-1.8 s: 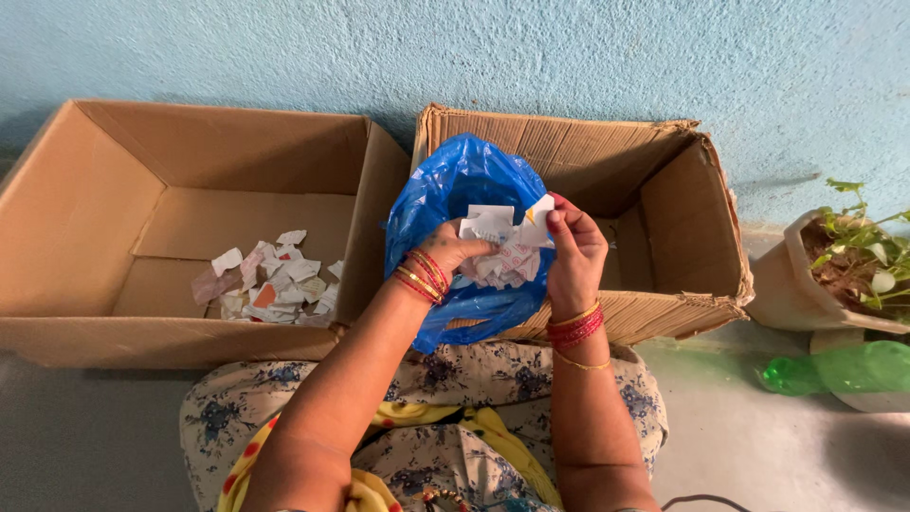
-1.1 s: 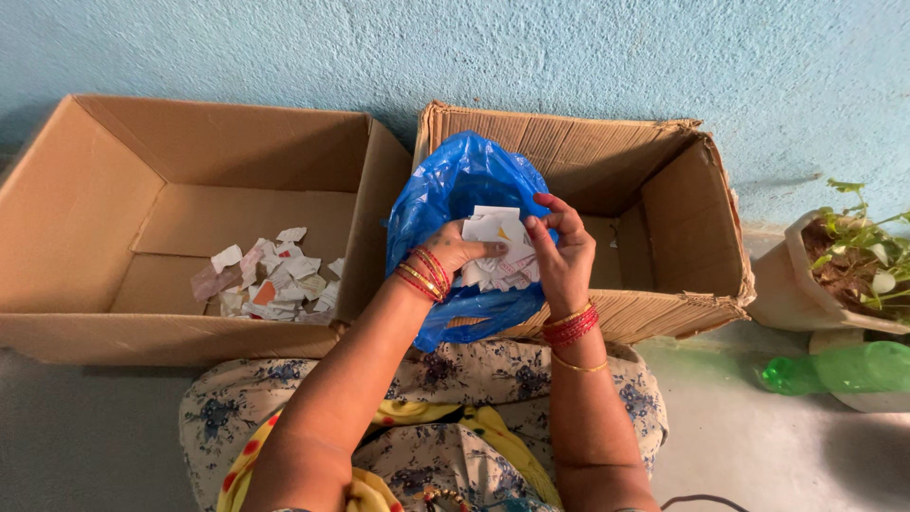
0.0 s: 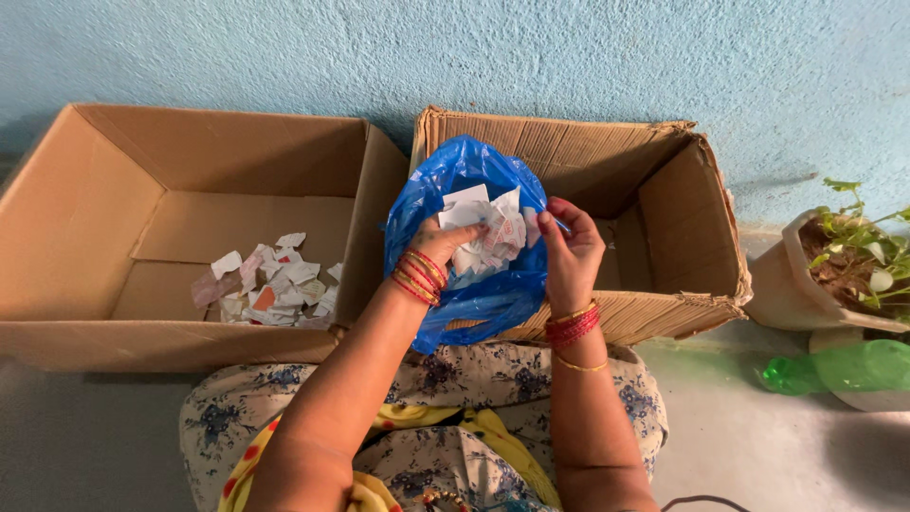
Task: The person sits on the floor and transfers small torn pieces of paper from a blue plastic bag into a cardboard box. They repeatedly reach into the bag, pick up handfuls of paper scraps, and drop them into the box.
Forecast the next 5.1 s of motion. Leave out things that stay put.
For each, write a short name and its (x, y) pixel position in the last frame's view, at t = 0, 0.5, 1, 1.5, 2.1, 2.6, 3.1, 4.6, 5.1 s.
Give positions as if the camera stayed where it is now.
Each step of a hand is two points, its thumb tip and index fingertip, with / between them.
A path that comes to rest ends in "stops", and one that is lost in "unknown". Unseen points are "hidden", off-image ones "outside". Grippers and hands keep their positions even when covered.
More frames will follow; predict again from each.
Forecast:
right hand: (542, 216)/(548, 206) (561, 214)/(564, 211) (523, 226)/(532, 219) (519, 228)/(528, 222) (523, 228)/(524, 219) (535, 218)/(532, 214) (535, 219)/(528, 212) (520, 224)/(525, 221) (521, 220)/(530, 218)

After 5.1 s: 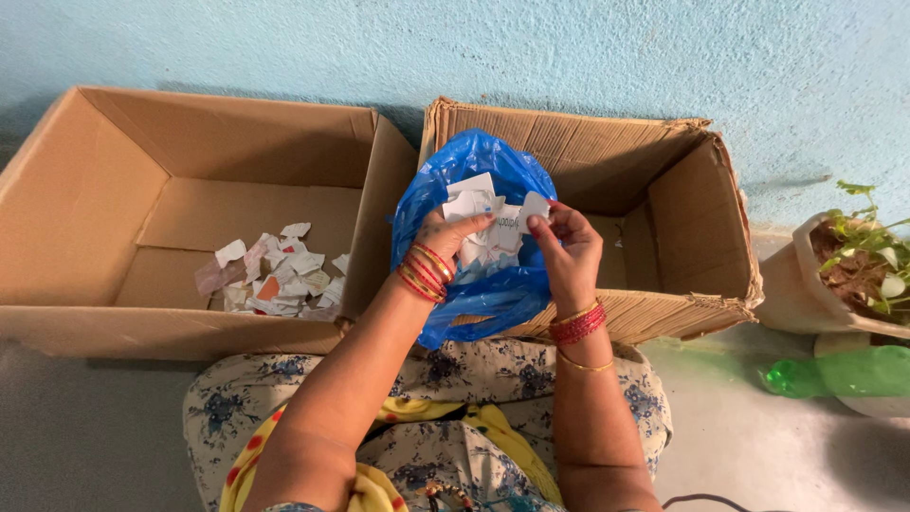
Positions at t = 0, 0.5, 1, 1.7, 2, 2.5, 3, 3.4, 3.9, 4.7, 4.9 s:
small white paper scrap: (533, 212) (524, 230) (554, 198) hidden hidden hidden hidden hidden hidden hidden hidden
left hand: (487, 217)/(485, 201) (500, 227)/(500, 207) (490, 215)/(486, 197) (501, 232)/(500, 217) (505, 240)/(506, 221) (501, 231)/(500, 210) (497, 229)/(497, 211) (498, 230)/(499, 212) (501, 235)/(501, 216) (497, 218)/(510, 217) (502, 235)/(509, 219)
right hand: (532, 218)/(540, 216) (539, 222)/(541, 222) (563, 212)/(572, 205) (554, 216)/(562, 208) (536, 225)/(538, 225) (547, 219)/(551, 214) (554, 218)/(555, 213) (552, 216)/(555, 208) (522, 233)/(525, 220) (514, 239)/(516, 232) (524, 230)/(525, 226)

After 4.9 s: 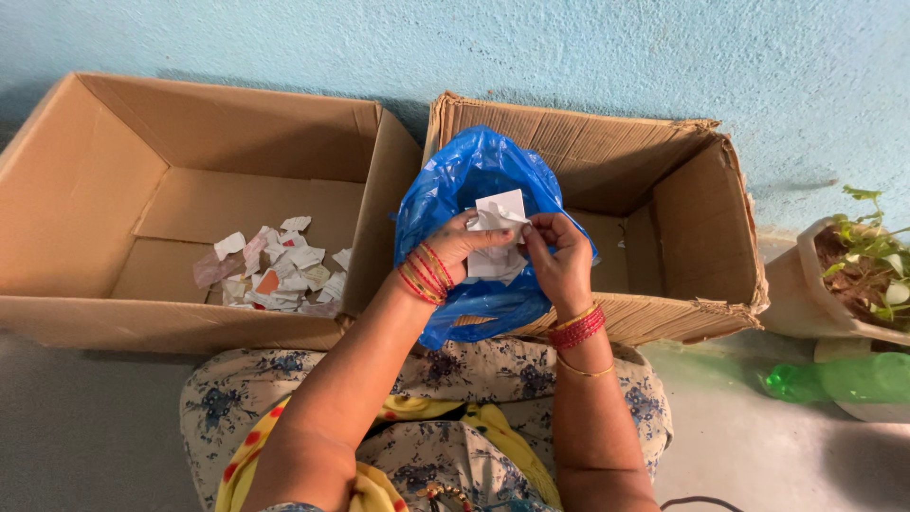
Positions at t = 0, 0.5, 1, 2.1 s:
creased white paper scrap: (506, 219) (543, 203) hidden hidden
left hand: (503, 233)/(510, 216) (495, 226)/(496, 207) (508, 240)/(510, 219) (489, 217)/(494, 210)
right hand: (525, 229)/(527, 224) (561, 213)/(568, 210) (542, 220)/(552, 212) (548, 215)/(565, 206)

